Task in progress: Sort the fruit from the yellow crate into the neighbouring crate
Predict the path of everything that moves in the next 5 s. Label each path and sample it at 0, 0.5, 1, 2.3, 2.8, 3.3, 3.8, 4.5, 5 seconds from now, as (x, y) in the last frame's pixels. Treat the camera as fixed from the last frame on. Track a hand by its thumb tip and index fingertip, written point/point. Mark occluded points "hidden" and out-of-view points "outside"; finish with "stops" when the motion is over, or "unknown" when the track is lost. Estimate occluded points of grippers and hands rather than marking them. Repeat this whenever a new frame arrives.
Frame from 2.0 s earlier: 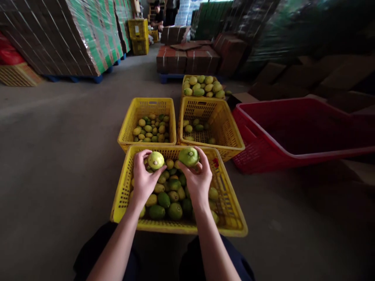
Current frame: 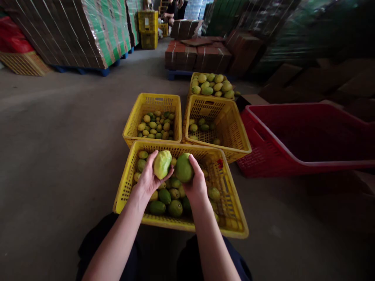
yellow-green lemon: (162, 164) (160, 165) (160, 171) (159, 165) (159, 166) (159, 157) (160, 156) (156, 159) (157, 162)
large green lemon: (184, 168) (183, 168) (184, 175) (176, 166) (178, 168) (183, 159) (182, 159) (182, 167) (183, 166)
left hand: (158, 153)/(165, 154) (156, 156)/(161, 152) (156, 151)/(163, 161) (154, 158)/(158, 157) (156, 160)/(158, 155) (161, 154)/(158, 151) (171, 160)/(157, 148) (150, 151)/(161, 145) (151, 153)/(156, 149)
right hand: (188, 155)/(186, 156) (189, 155)/(183, 158) (193, 158)/(182, 163) (182, 158)/(178, 158) (183, 162)/(178, 161) (176, 162)/(189, 156) (174, 167)/(190, 156) (188, 156)/(182, 158) (191, 155)/(183, 158)

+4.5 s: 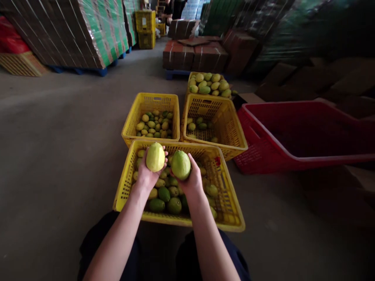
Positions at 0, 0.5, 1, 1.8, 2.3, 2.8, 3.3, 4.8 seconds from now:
yellow-green lemon: (155, 157) (156, 160) (164, 167) hidden hidden hidden hidden hidden
large green lemon: (180, 165) (181, 164) (186, 165) (192, 166) (177, 187) (206, 120) hidden hidden
left hand: (149, 149)/(160, 144) (150, 152)/(155, 148) (158, 159)/(164, 160) (156, 148)/(157, 153) (142, 189)/(142, 188) (141, 189)/(140, 187) stops
right hand: (186, 154)/(181, 155) (190, 153)/(181, 155) (190, 157)/(182, 157) (197, 160)/(191, 157) (179, 175)/(176, 177) (208, 145)/(206, 145) unknown

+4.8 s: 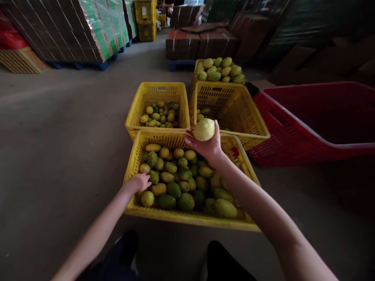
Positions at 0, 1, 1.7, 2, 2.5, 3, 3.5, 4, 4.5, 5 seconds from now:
pale yellow round lemon: (204, 130) (212, 155) (194, 157) (196, 152) (197, 153) (192, 162) stops
mottled green-yellow lemon: hidden (185, 159) (176, 152) (179, 150) (182, 153) (177, 156) (179, 154) (171, 154) stops
left hand: (150, 183)/(149, 180) (183, 165)/(183, 156) (180, 147)/(179, 145) (186, 159)/(178, 143) (185, 159)/(183, 148) (175, 146)/(178, 153) (175, 150)/(177, 149) (168, 146)/(176, 147) (167, 149)/(176, 149) (168, 152)/(176, 152)
right hand: (213, 120)/(193, 126) (213, 147)/(213, 148) (194, 149)/(192, 149) (188, 158)/(195, 146) (190, 157)/(197, 147) (191, 148)/(187, 155) (195, 148)/(194, 151) (195, 148)/(191, 153) (195, 148)/(191, 153) (196, 151)/(191, 154)

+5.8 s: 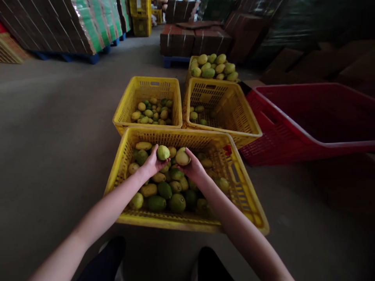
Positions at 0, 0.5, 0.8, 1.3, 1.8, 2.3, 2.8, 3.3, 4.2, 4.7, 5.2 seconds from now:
pale yellow round lemon: (182, 157) (186, 149) (185, 149) (178, 153) (187, 159) (186, 161) (188, 161) (189, 161) (188, 158) (172, 151) (162, 145)
mottled green-yellow lemon: (163, 153) (170, 149) (170, 149) (163, 149) (158, 152) (158, 157) (157, 159) (158, 159) (159, 157) (166, 163) (184, 153)
left hand: (158, 146)/(167, 151) (178, 158)/(169, 144) (178, 159)/(170, 143) (159, 143)/(164, 139) (156, 143)/(166, 143) (159, 145)/(162, 147) (160, 147)/(161, 149) (160, 147)/(160, 148) (159, 147)/(165, 143) (165, 151)/(168, 153) (170, 151)/(161, 139)
right hand: (183, 149)/(180, 152) (177, 156)/(191, 144) (178, 156)/(191, 145) (183, 153)/(184, 148) (187, 148)/(186, 151) (190, 144)/(181, 151) (194, 143)/(183, 151) (195, 143)/(184, 151) (195, 143)/(184, 149) (160, 172)/(168, 147) (173, 159)/(183, 144)

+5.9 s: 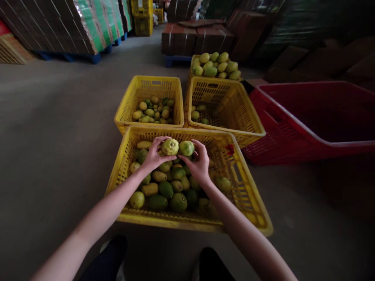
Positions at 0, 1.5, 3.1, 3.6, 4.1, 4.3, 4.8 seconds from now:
pale yellow round lemon: (170, 147) (160, 160) (162, 162) (184, 162) (228, 107) (228, 107) hidden
mottled green-yellow lemon: (186, 148) (194, 165) hidden hidden hidden hidden hidden
left hand: (176, 158)/(169, 140) (166, 146)/(166, 153) (159, 156)/(165, 154) (188, 150)/(189, 152) (173, 158)/(174, 166) (163, 173)/(156, 176) (157, 174)/(154, 171)
right hand: (179, 155)/(191, 142) (196, 150)/(186, 162) (174, 151)/(183, 153) (178, 173)/(186, 173) (187, 172)/(194, 169) (198, 170)/(203, 165) unknown

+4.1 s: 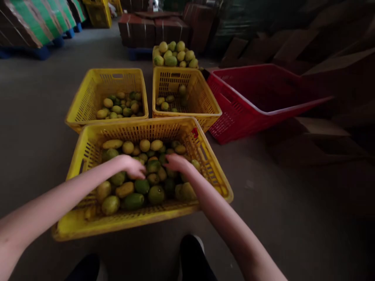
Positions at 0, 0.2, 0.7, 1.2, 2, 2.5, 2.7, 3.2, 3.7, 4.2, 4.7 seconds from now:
large bumpy yellow lemon: hidden hidden hidden (168, 151) (118, 144) (98, 138) (101, 139) (117, 148) (114, 156) (120, 152) (135, 155)
small yellow lemon: hidden hidden hidden hidden (169, 171) (169, 171) (169, 171) (155, 146) (141, 158) (143, 154) (152, 155)
left hand: (141, 151)/(143, 159) (135, 169)/(127, 174) (129, 172)/(123, 169) (137, 157)/(139, 157) (110, 138)/(123, 134) (93, 132)/(100, 123) (96, 135)/(103, 125) (114, 134)/(123, 133) (114, 141)/(124, 147) (119, 138)/(122, 140) (129, 146)/(138, 152)
right hand: (160, 163)/(165, 158) (171, 158)/(174, 153) unknown

